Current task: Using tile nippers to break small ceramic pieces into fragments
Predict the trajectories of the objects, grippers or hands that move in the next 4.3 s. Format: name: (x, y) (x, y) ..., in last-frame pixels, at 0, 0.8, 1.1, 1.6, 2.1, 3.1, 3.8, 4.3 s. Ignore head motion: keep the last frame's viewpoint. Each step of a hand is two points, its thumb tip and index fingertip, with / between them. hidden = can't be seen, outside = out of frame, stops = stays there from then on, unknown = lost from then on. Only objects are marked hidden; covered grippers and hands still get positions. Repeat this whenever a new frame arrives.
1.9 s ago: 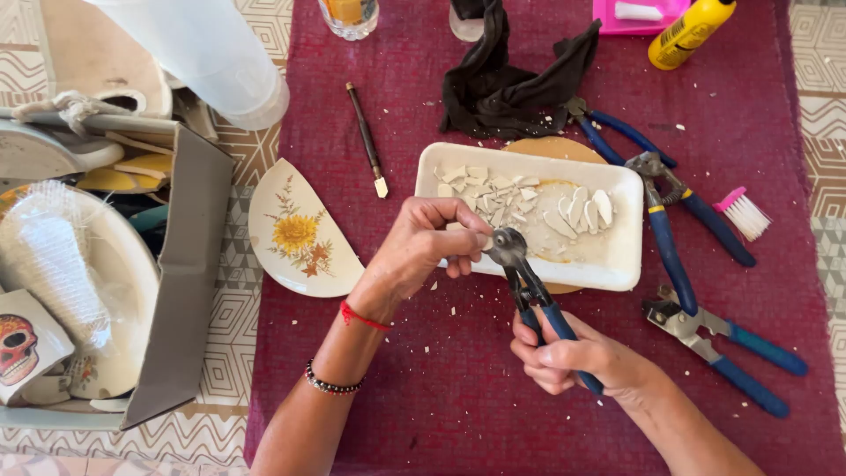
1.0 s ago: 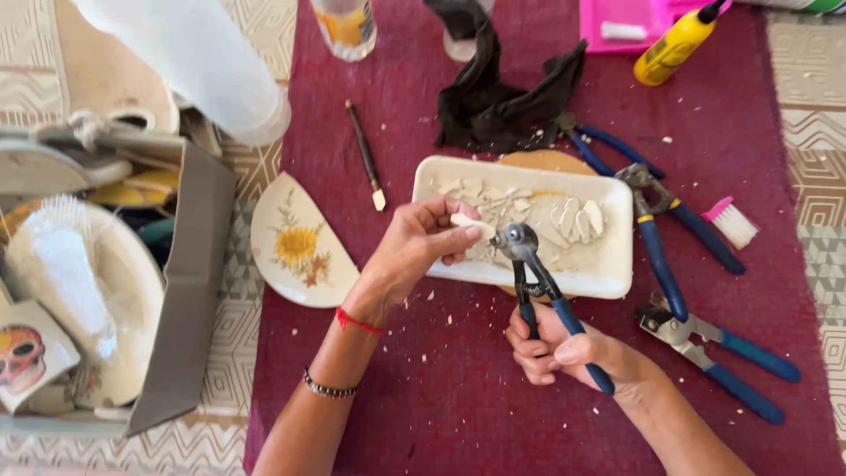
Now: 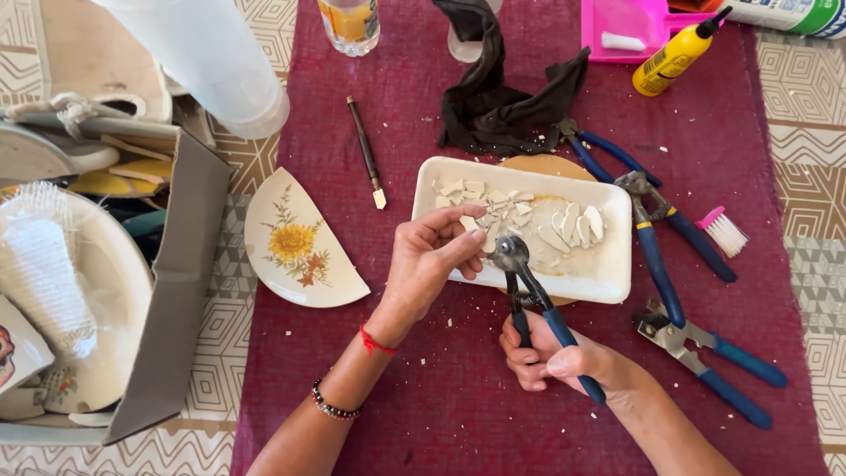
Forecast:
blue-handled wheeled tile nippers: (535, 290) (532, 292) (532, 293) (533, 291) (531, 292) (550, 276) (554, 275) (539, 282)
small white ceramic shard: (476, 230) (479, 236) (480, 236) (480, 236) (478, 235) (476, 226) (480, 237) (489, 242)
left hand: (483, 233)/(486, 216) (485, 237)/(489, 219) (485, 237)/(491, 219) (485, 236)/(491, 218) (485, 235)/(489, 219) (485, 234)/(478, 221) (490, 244)/(477, 232) (488, 242)/(491, 220)
right hand: (540, 372)/(520, 347) (539, 374)/(523, 349) (538, 376)/(521, 352) (547, 368)/(520, 352) (538, 376)/(521, 351) (552, 349)/(535, 331) (558, 349)/(532, 329) (545, 361)/(519, 339)

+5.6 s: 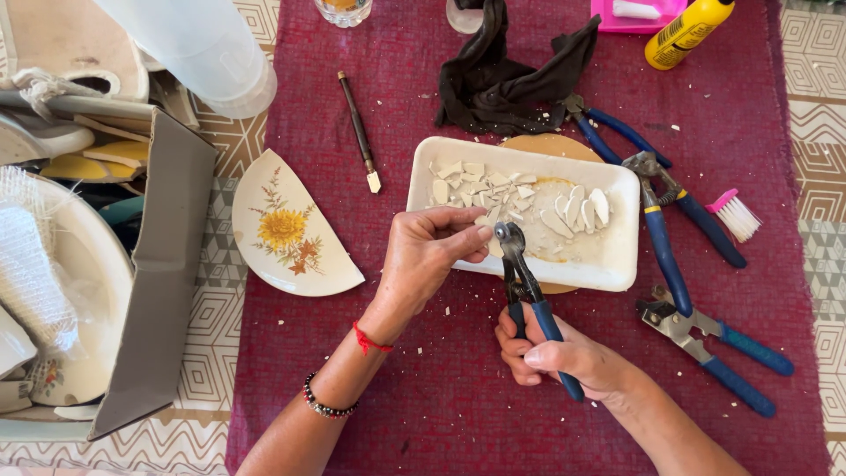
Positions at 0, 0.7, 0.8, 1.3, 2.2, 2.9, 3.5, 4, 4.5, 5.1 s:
blue-handled wheeled tile nippers: (527, 280) (528, 281) (528, 281) (530, 280) (527, 283) (530, 281) (529, 285) (530, 286) (558, 262) (552, 269)
small white ceramic shard: (489, 234) (490, 236) (489, 236) (489, 234) (487, 236) (484, 235) (481, 233) (482, 234) (496, 221) (494, 217)
left hand: (488, 231)/(486, 212) (489, 232)/(487, 214) (489, 233)/(487, 215) (486, 228)/(486, 215) (486, 228)/(485, 217) (483, 226)/(481, 219) (480, 226)/(477, 217) (483, 227)/(481, 221) (491, 233)/(482, 232) (489, 230)/(484, 194)
right hand: (526, 360)/(514, 340) (529, 362)/(510, 340) (528, 361)/(511, 340) (533, 360)/(507, 339) (530, 364)/(509, 341) (532, 358)/(512, 339) (542, 365)/(503, 344) (546, 365)/(500, 342) (564, 340)/(513, 314) (553, 361)/(504, 317)

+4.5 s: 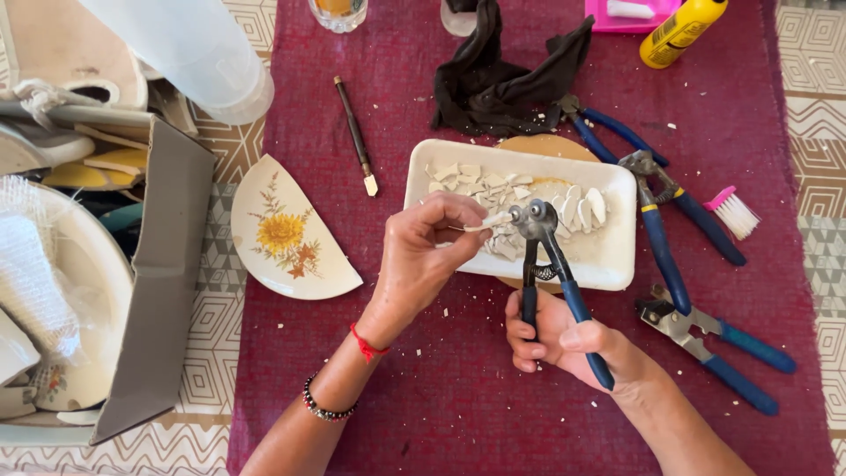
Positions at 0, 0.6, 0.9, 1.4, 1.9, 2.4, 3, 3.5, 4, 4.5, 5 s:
blue-handled wheeled tile nippers: (554, 262) (549, 268) (544, 276) (534, 284) (534, 286) (533, 286) (535, 287) (534, 274) (534, 284) stops
small white ceramic shard: (492, 222) (491, 218) (482, 220) (492, 245) stops
left hand: (487, 234)/(478, 233) (486, 231)/(480, 195) (484, 231)/(479, 228) (495, 245)/(495, 221) (496, 253)/(494, 232) (498, 254)/(496, 233) (497, 257)/(498, 234) (498, 250)/(493, 222) (496, 247)/(492, 225) stops
right hand: (561, 340)/(511, 314) (551, 360)/(502, 317) (548, 358)/(505, 323) (545, 367)/(502, 338) (552, 374)/(497, 338) (553, 374)/(494, 333) (555, 376)/(513, 346) (541, 358)/(513, 333) (555, 373)/(500, 339) (550, 372)/(506, 346) (547, 374)/(504, 346)

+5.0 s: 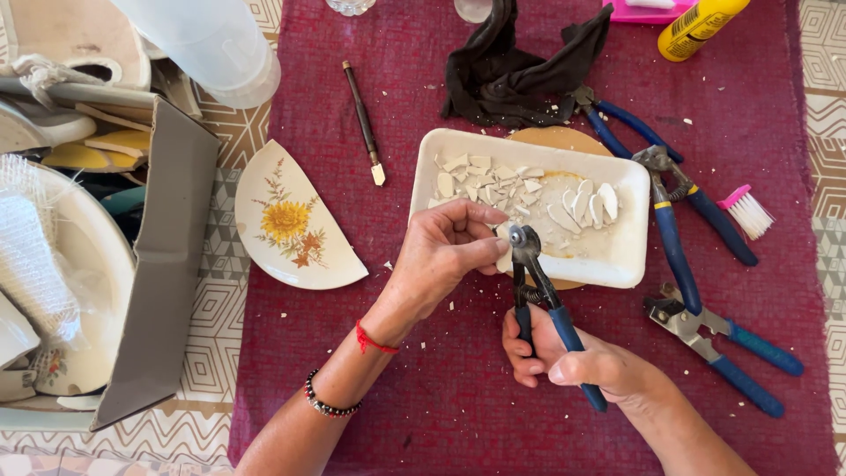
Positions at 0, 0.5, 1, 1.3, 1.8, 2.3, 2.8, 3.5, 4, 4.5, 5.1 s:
blue-handled wheeled tile nippers: (542, 284) (541, 286) (535, 286) (543, 284) (563, 262) (563, 261) (561, 263) (542, 281) (536, 282) (535, 283) (540, 278)
small white ceramic shard: (505, 245) (505, 247) (502, 248) (505, 245) (506, 233) (509, 231) (501, 228) (493, 232) stops
left hand: (505, 244)/(503, 223) (507, 246)/(503, 225) (504, 245)/(503, 225) (507, 243)/(507, 223) (507, 237)/(515, 212) (502, 241)/(507, 207) (497, 222)/(508, 208) (490, 227)/(488, 216) (490, 229)/(489, 217) (492, 231)/(489, 220) (486, 230)/(476, 220)
right hand: (555, 372)/(510, 342) (554, 375)/(511, 345) (533, 369)/(516, 351) (553, 370)/(506, 336) (567, 345)/(520, 314) (566, 345)/(519, 314) (564, 349)/(519, 318) (550, 366)/(513, 338) (541, 368)/(517, 347) (535, 372)/(518, 350) (537, 361)/(523, 339)

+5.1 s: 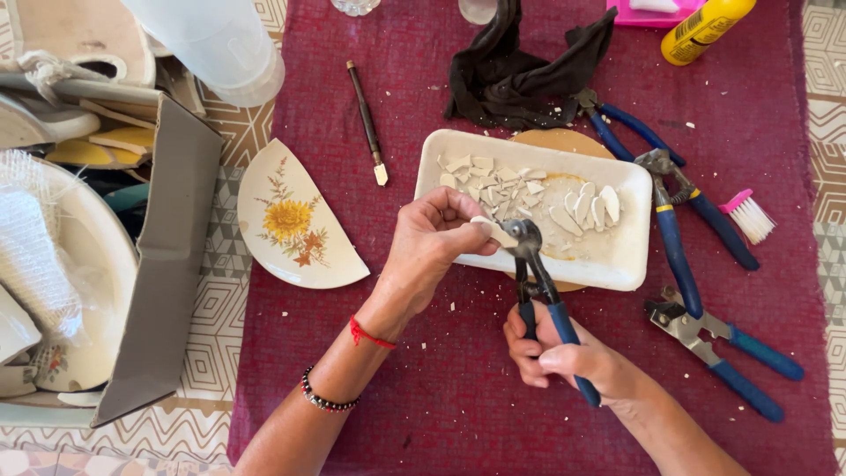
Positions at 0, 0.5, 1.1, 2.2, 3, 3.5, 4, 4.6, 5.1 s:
small white ceramic shard: (494, 231) (507, 225) (506, 224) (503, 245) stops
left hand: (489, 231)/(479, 220) (496, 226)/(498, 219) (501, 234)/(515, 208) (509, 244)/(510, 224) stops
right hand: (539, 362)/(524, 340) (550, 355)/(523, 328) (554, 358)/(523, 326) (550, 365)/(514, 331) (557, 369)/(508, 334) (544, 365)/(513, 340) (542, 365)/(515, 340) (534, 365)/(518, 340) (535, 364)/(517, 338)

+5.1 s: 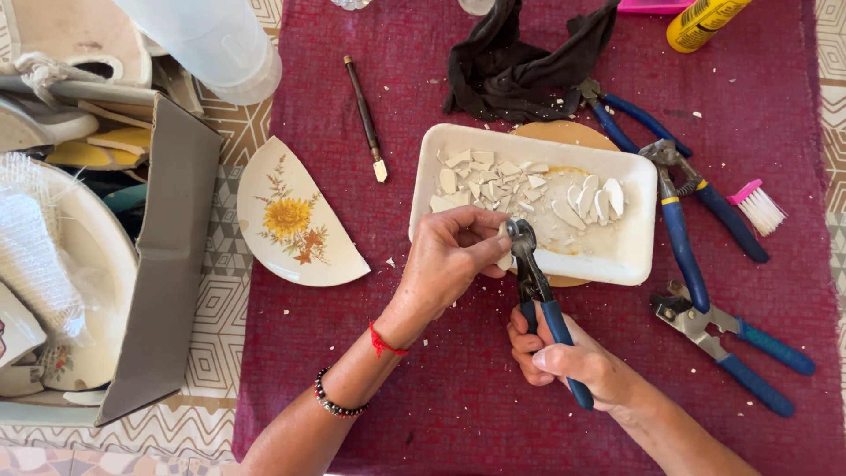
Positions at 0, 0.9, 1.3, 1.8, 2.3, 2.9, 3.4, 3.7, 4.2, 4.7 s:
blue-handled wheeled tile nippers: (537, 280) (543, 279) (542, 280) (540, 281) (537, 281) (537, 280) (550, 270) (555, 263) (552, 277) (547, 278)
left hand: (508, 240)/(511, 224) (509, 241)/(511, 221) (509, 243)/(511, 221) (510, 241)/(513, 224) (506, 242)/(511, 223) (506, 242)/(508, 222) (510, 236)/(500, 203) (512, 243)/(513, 212) (512, 239)/(516, 209) (510, 238)/(509, 212)
right hand: (538, 361)/(520, 334) (548, 365)/(520, 339) (549, 364)/(516, 333) (547, 363)/(516, 338) (537, 361)/(520, 340) (545, 365)/(527, 337) (552, 356)/(527, 328) (559, 348)/(527, 321) (562, 364)/(520, 336) (556, 366)/(527, 339)

